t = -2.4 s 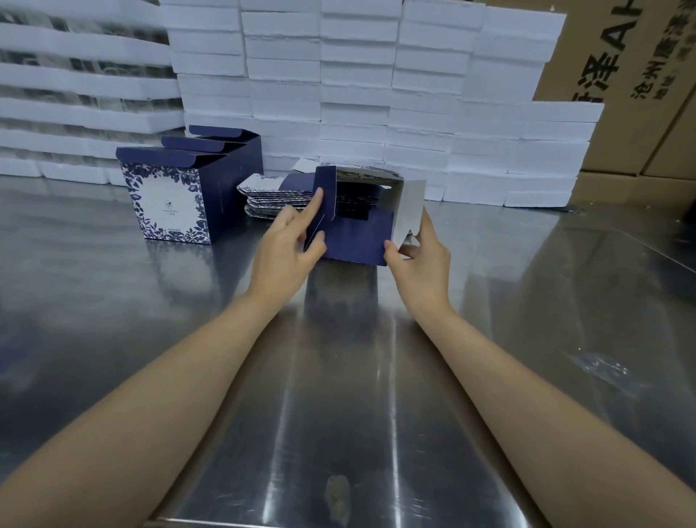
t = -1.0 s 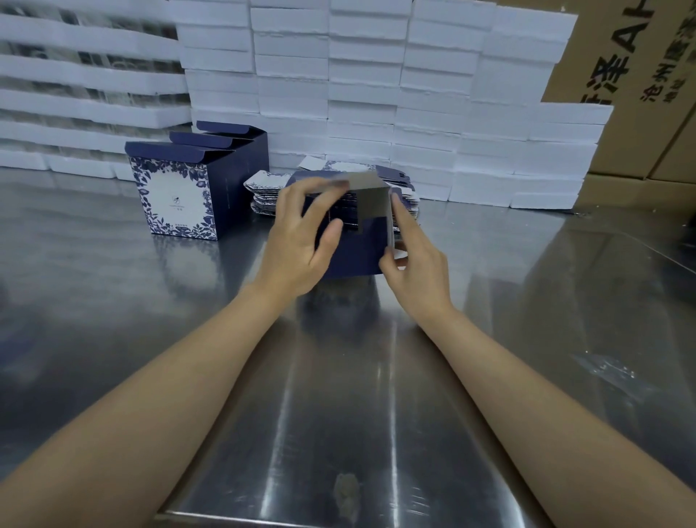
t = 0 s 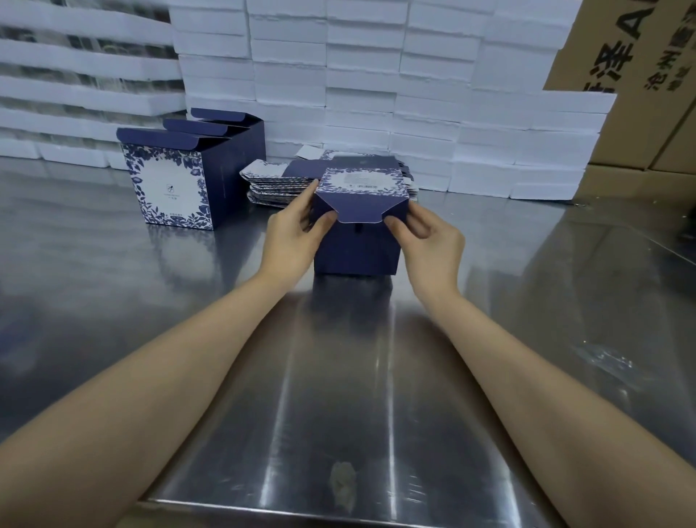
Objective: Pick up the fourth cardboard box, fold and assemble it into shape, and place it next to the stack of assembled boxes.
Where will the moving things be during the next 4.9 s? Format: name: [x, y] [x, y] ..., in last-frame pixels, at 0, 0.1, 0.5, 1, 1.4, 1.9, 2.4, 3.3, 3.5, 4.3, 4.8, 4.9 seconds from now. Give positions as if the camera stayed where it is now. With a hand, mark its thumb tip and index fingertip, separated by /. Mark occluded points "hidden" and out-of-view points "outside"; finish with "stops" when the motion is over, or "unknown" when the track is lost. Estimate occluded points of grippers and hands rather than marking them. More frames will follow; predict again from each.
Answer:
left hand: [332, 215]/[316, 179] [331, 213]/[317, 179] [318, 222]/[331, 182] [342, 231]/[330, 190] [346, 227]/[325, 192] [345, 223]/[322, 187] [353, 233]/[326, 192] [318, 198]/[311, 179] [329, 203]/[330, 192] [313, 225]/[317, 204] [359, 243]/[337, 200] [331, 220]/[331, 209]
right hand: [391, 220]/[399, 198] [393, 218]/[401, 197] [397, 221]/[383, 193] [372, 235]/[391, 197] [373, 228]/[397, 197] [376, 224]/[402, 198] [369, 237]/[393, 197] [423, 210]/[423, 189] [423, 209]/[409, 203] [411, 224]/[401, 211] [372, 228]/[383, 203] [403, 215]/[400, 211]

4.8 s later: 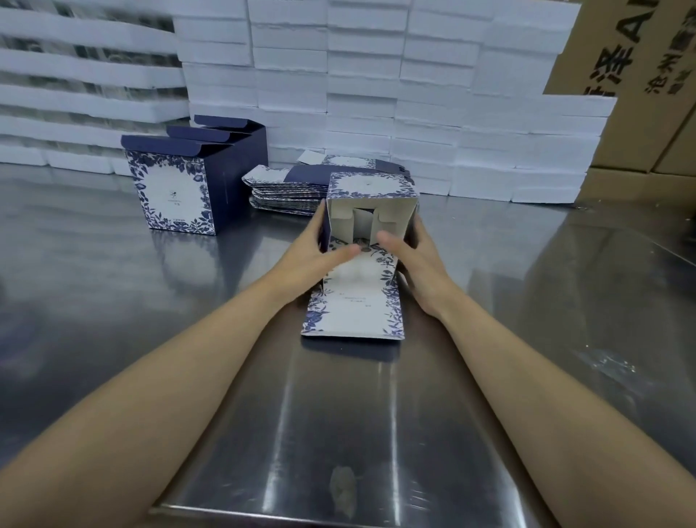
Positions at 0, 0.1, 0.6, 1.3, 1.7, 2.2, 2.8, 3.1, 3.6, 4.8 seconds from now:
navy floral cardboard box: [368, 229] [368, 227] [369, 226] [366, 225] [362, 223] [398, 233] [393, 230] [394, 231] [392, 232] [402, 230]
left hand: [360, 247]/[338, 205] [332, 225]/[332, 214] [306, 191]/[322, 214] [320, 240]/[302, 176] [318, 239]/[305, 175] [338, 253]/[352, 186] [338, 250]/[350, 182] [338, 250]/[350, 182] [333, 250]/[347, 186] [341, 253]/[355, 186]
right hand: [373, 233]/[384, 207] [403, 219]/[401, 216] [438, 202]/[414, 213] [434, 202]/[412, 210] [366, 196]/[344, 212] [360, 216]/[369, 236] [379, 218]/[378, 211] [389, 218]/[381, 214] [392, 212]/[390, 202] [395, 216]/[394, 206]

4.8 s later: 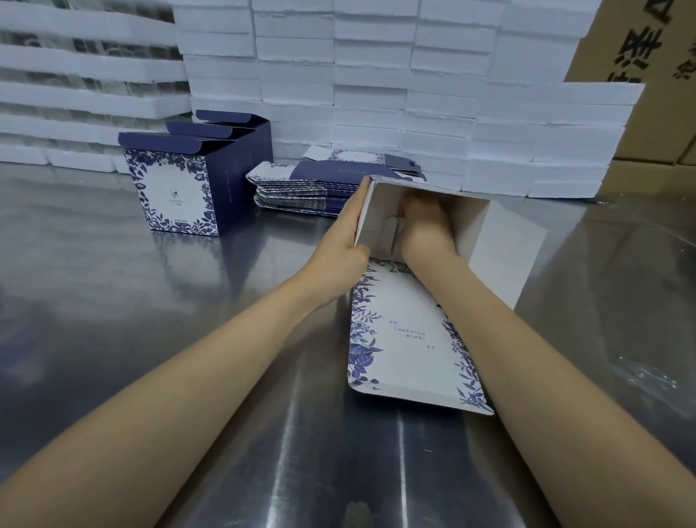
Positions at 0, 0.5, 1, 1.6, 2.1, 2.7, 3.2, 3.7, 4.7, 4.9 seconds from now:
navy floral cardboard box: [415, 231] [402, 223] [374, 213] [389, 163] [368, 181] [354, 186] [354, 194] [355, 174] [379, 199] [404, 205]
left hand: [351, 256]/[366, 184] [343, 249]/[355, 178] [322, 241]/[316, 170] [286, 179]/[317, 195] [296, 151]/[338, 159] [348, 201]/[297, 142] [353, 207]/[280, 149] [332, 181]/[280, 143] [337, 204]/[334, 206] [360, 222]/[342, 248]
right hand: [407, 215]/[406, 204] [399, 227]/[389, 230] [429, 182]/[459, 176] [431, 186]/[425, 194] [435, 148]/[402, 161] [384, 188]/[372, 125] [385, 199]/[365, 141] [415, 108]/[380, 111] [373, 212]/[357, 211] [416, 185]/[401, 196]

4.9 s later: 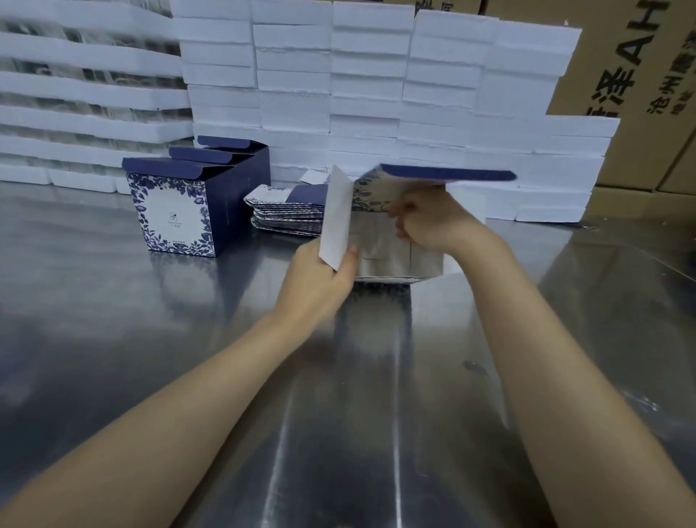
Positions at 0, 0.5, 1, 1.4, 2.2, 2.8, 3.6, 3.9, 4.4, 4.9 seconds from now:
navy floral cardboard box: [394, 231] [428, 245] [364, 232] [362, 239] [362, 282] [359, 288] [358, 289] [362, 287] [364, 283] [358, 273]
left hand: [351, 246]/[334, 271] [378, 266]/[363, 288] [317, 243]/[299, 258] [319, 244]/[318, 216] [310, 196]/[354, 215] [317, 227]/[334, 207] [336, 210]/[341, 212] [332, 200]/[336, 210] [329, 225]/[333, 202] [308, 225]/[331, 198]
right hand: [406, 211]/[391, 221] [399, 268]/[392, 267] [431, 147]/[408, 121] [404, 183]/[412, 130] [386, 221]/[385, 225] [385, 219]/[378, 230] [390, 199]/[387, 216] [450, 178]/[433, 179] [392, 227]/[382, 208] [396, 239]/[376, 200]

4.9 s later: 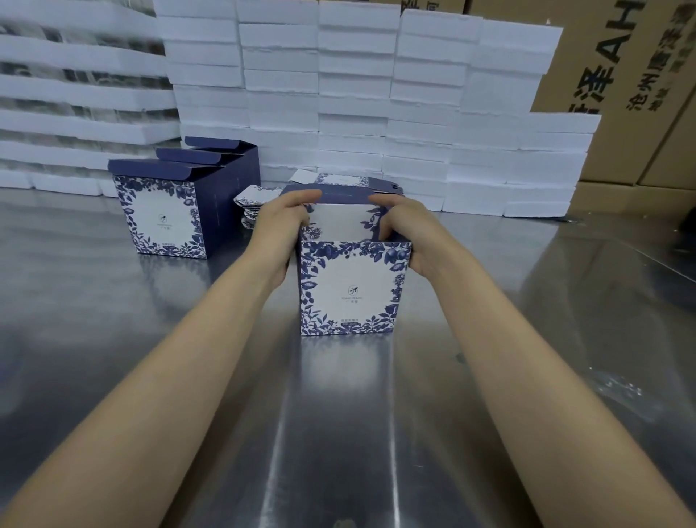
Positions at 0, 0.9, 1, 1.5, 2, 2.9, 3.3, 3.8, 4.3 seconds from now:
navy floral cardboard box: [351, 271] [350, 278] [350, 279] [351, 282] [359, 281] [355, 265] [352, 258] [345, 255] [346, 251]
left hand: [300, 225]/[322, 197] [315, 217]/[324, 210] [317, 215]/[324, 208] [322, 208]/[327, 208] [318, 209]/[337, 227] [312, 185]/[336, 192] [340, 230]/[342, 215] [336, 220]/[341, 212] [321, 217]/[327, 221]
right hand: [387, 236]/[367, 198] [373, 229]/[366, 219] [369, 227]/[365, 219] [365, 217]/[367, 216] [373, 213]/[371, 229] [378, 219]/[375, 203] [363, 238]/[358, 214] [357, 222]/[357, 212] [369, 222]/[370, 219]

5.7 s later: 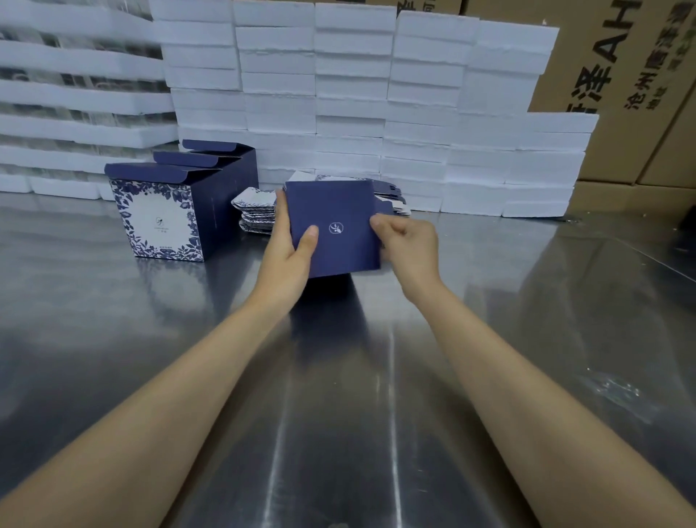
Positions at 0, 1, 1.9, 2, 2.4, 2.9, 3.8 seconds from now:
navy floral cardboard box: [334, 229] [327, 243] [328, 240] [326, 235] [334, 229] [337, 190] [329, 248]
left hand: [312, 225]/[284, 188] [304, 221]/[307, 210] [325, 266]/[301, 243] [318, 268]/[301, 238] [319, 252]/[316, 235] [322, 230]/[309, 211] [338, 242]/[295, 195]
right hand: [375, 219]/[371, 236] [359, 210]/[371, 232] [351, 270]/[357, 236] [350, 266]/[362, 227] [363, 250]/[375, 238] [396, 212]/[382, 213] [348, 239]/[340, 219]

